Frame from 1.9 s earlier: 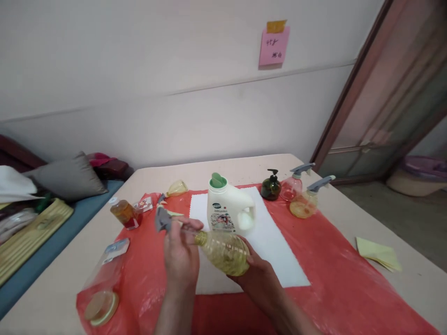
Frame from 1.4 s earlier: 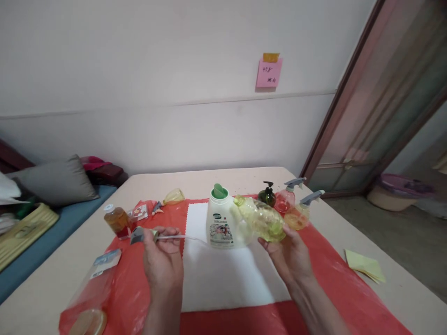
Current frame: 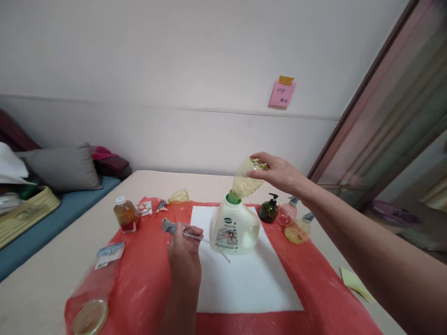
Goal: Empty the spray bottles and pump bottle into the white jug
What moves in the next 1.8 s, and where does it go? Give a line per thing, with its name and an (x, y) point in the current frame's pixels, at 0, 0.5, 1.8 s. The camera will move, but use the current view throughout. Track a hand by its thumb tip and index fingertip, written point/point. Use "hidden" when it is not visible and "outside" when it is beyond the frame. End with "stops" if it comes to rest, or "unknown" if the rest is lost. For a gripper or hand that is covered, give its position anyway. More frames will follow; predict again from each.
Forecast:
yellow ribbed spray bottle: (249, 178) (256, 184) (249, 255)
grey and yellow trigger spray head: (170, 227) (175, 226) (210, 229)
left hand: (180, 221)/(187, 228) (185, 221)/(191, 228) (218, 230)/(226, 230)
right hand: (247, 171)/(248, 159) (265, 180)/(266, 169) (260, 269)/(262, 248)

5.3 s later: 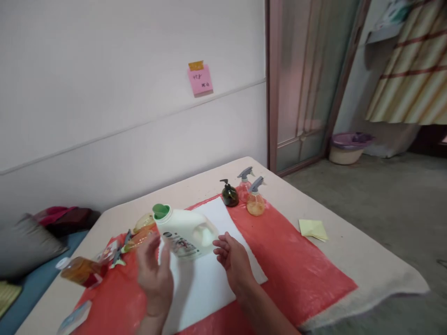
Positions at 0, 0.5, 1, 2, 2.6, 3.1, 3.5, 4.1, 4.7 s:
yellow ribbed spray bottle: (256, 204) (259, 204) (219, 251) (188, 288) (178, 283) (179, 287) (190, 268) (204, 209) (183, 190)
grey and yellow trigger spray head: (256, 185) (259, 183) (178, 229) (135, 264) (119, 266) (118, 269) (68, 294) (70, 295) (66, 297)
left hand: (168, 244)/(158, 235) (264, 189)/(257, 180) (185, 229)/(184, 221) (153, 258)/(156, 261) (136, 260)/(137, 265) (138, 264)/(140, 271) (79, 274)/(88, 279) (76, 280)/(87, 280) (73, 281)/(83, 282)
right hand: (225, 231)/(221, 238) (239, 230)/(232, 232) (235, 232)/(225, 239) (176, 292)/(178, 276) (178, 285)/(176, 277) (186, 268)/(168, 289) (188, 285)/(190, 257) (197, 218)/(200, 205) (163, 189)/(173, 178)

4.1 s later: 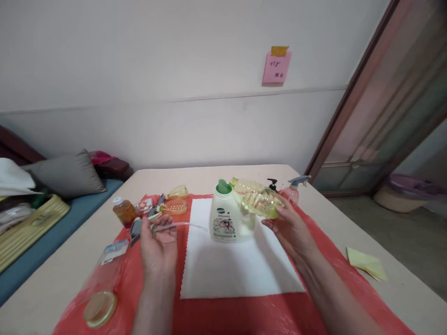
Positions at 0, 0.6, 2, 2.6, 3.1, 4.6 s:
yellow ribbed spray bottle: (258, 199) (244, 174) (255, 231) (247, 239) (234, 244) (235, 245)
grey and yellow trigger spray head: (139, 229) (135, 230) (155, 229) (155, 229) (179, 228) (194, 227)
left hand: (145, 219)/(156, 222) (143, 219)/(153, 223) (156, 218)/(170, 221) (157, 218)/(172, 222) (187, 218)/(196, 225) (204, 220)/(210, 227)
right hand: (274, 205)/(272, 194) (250, 165)/(250, 158) (270, 225)/(261, 227) (266, 234)/(255, 234) (256, 241)/(246, 238) (254, 250)/(247, 237)

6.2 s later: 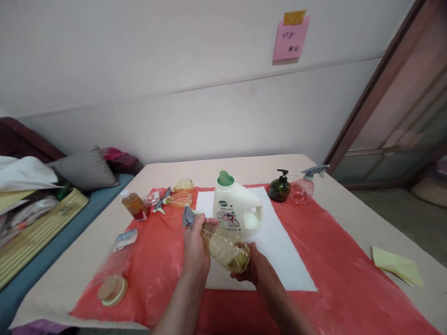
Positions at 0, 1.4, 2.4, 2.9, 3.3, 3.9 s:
yellow ribbed spray bottle: (228, 249) (184, 221) (180, 219) stops
grey and yellow trigger spray head: (190, 218) (158, 215) (159, 220) stops
pink clear spray bottle: (302, 190) (302, 190) (302, 190) (302, 190) (300, 189) (295, 245)
grey and white trigger spray head: (314, 171) (314, 171) (314, 171) (314, 171) (314, 170) (321, 200)
left hand: (203, 214)/(209, 221) (178, 207)/(175, 211) unknown
right hand: (249, 240)/(232, 246) (240, 248)/(243, 236) (285, 224)/(281, 223) (294, 212)/(299, 211) (305, 180)/(309, 179) (308, 244)/(302, 218)

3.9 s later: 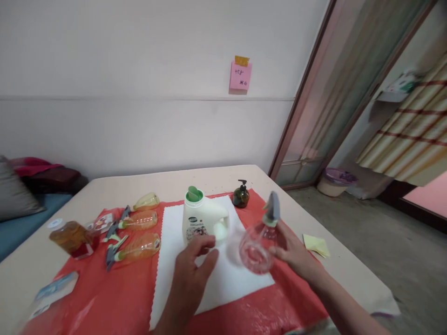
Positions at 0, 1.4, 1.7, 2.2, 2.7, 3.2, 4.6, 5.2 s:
pink clear spray bottle: (257, 249) (201, 265) (224, 246) (224, 192) (206, 172) (194, 172) (220, 245) (209, 255)
grey and white trigger spray head: (272, 208) (151, 250) (66, 272) (78, 264) (86, 262) (88, 262) (125, 251) (162, 246)
left hand: (216, 250)/(216, 242) (158, 232)/(164, 237) (77, 248)/(106, 245) (99, 241)/(120, 240) (102, 240)/(120, 241) (107, 238)/(125, 239) (126, 238)/(152, 237) (176, 233)/(188, 232)
right hand: (266, 247)/(261, 223) (208, 295)/(216, 253) (234, 265)/(234, 232) (235, 193)/(235, 178) (203, 168)/(206, 154) (191, 172)/(188, 149) (236, 239)/(228, 228) (223, 265)/(225, 237)

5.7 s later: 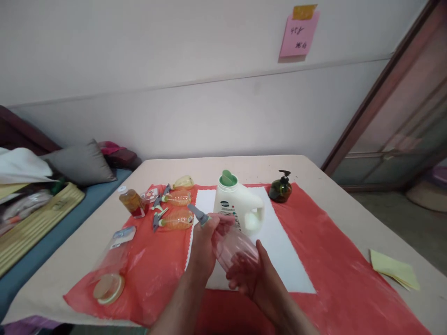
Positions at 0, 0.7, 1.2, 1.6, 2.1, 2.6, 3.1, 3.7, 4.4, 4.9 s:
pink clear spray bottle: (235, 252) (227, 250) (222, 258) (219, 252) (206, 240) (223, 252) (196, 241) (194, 229) (196, 223) (196, 223)
grey and white trigger spray head: (200, 216) (191, 215) (195, 215) (187, 215) (179, 215) (193, 212) (188, 216) (181, 212) (181, 207) (181, 207)
dark green pump bottle: (280, 189) (280, 189) (280, 189) (280, 189) (280, 189) (280, 189) (280, 189) (280, 189) (280, 189) (277, 210)
left hand: (217, 217)/(227, 219) (209, 215)/(217, 220) (213, 217)/(216, 221) (205, 213)/(208, 218) (197, 210)/(197, 213) (205, 214)/(211, 216) (201, 220)/(199, 220) (192, 217)/(190, 216) (195, 212)/(194, 219) (214, 216)/(214, 220)
right hand: (253, 239)/(236, 255) (245, 241)/(221, 254) (242, 244)/(218, 258) (235, 248)/(220, 250) (228, 257)/(231, 241) (239, 244)/(220, 258) (258, 235)/(253, 239) (265, 233)/(263, 235) (288, 213)/(290, 214) unknown

